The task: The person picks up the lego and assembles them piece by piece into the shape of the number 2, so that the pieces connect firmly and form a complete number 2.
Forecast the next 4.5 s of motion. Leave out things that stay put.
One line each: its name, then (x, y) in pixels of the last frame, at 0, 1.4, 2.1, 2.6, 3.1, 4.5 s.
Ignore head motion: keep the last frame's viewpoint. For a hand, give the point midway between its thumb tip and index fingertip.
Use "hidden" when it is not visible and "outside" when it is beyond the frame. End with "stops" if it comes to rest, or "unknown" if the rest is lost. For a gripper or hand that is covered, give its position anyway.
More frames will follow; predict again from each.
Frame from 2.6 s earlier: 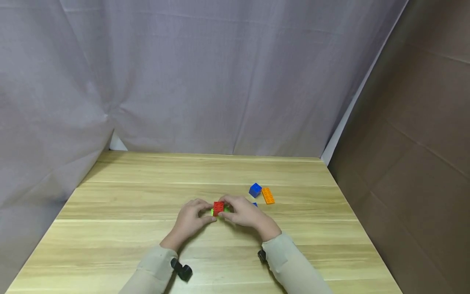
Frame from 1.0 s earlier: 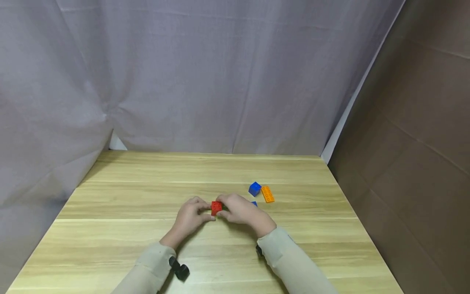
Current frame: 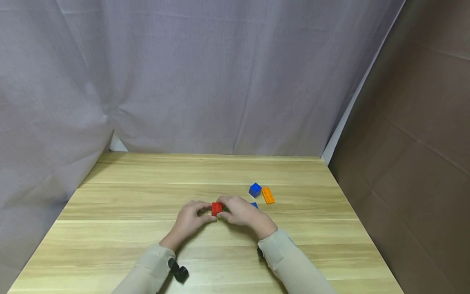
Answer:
right hand: (225, 209) (224, 210) (224, 209) (224, 210) (227, 209) (253, 208)

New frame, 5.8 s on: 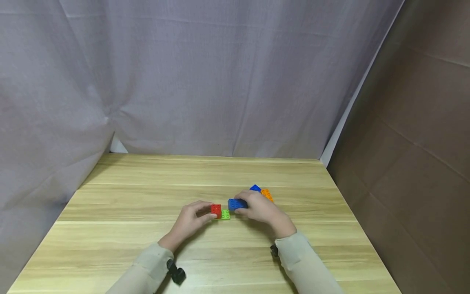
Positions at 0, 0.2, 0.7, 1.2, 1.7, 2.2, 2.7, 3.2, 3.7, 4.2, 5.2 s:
blue flat lego plate: (237, 204) (235, 203) (232, 202) (226, 205) (224, 207) stops
right hand: (242, 204) (240, 203) (236, 203) (231, 205) (230, 207) (228, 207) (226, 206) stops

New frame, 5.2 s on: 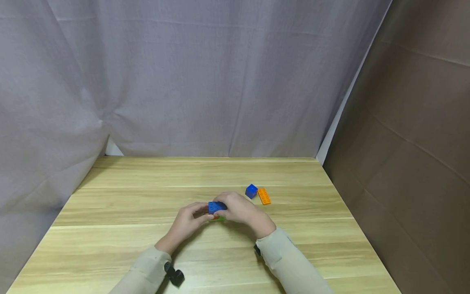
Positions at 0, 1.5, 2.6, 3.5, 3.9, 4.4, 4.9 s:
right hand: (221, 208) (222, 209) (224, 209) (227, 208) (227, 208) (228, 208) (235, 207)

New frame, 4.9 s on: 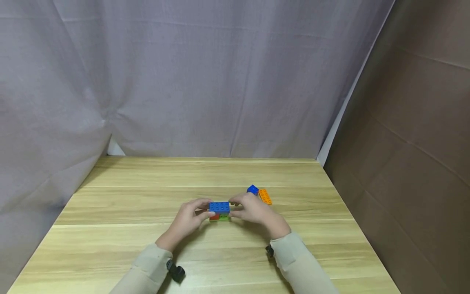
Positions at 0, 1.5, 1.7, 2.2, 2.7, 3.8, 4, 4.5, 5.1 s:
blue square lego brick: (253, 190) (254, 189) (253, 190) (251, 188) (248, 189) (244, 191) (244, 192) (242, 192) (240, 194)
right hand: (237, 207) (259, 190) (258, 190) (255, 188) (252, 190) (249, 193) (249, 193) (247, 194) (244, 195)

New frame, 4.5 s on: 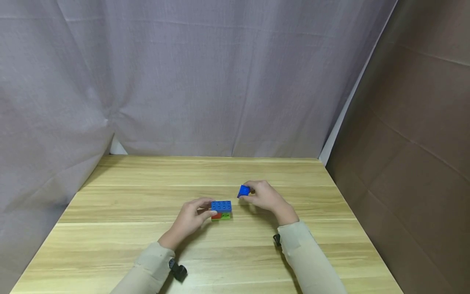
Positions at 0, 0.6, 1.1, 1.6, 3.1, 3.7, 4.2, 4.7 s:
blue square lego brick: (244, 191) (241, 193) (240, 192) (241, 193) (236, 195) (232, 198) stops
right hand: (249, 193) (245, 194) (245, 194) (246, 196) (240, 198) (236, 203) stops

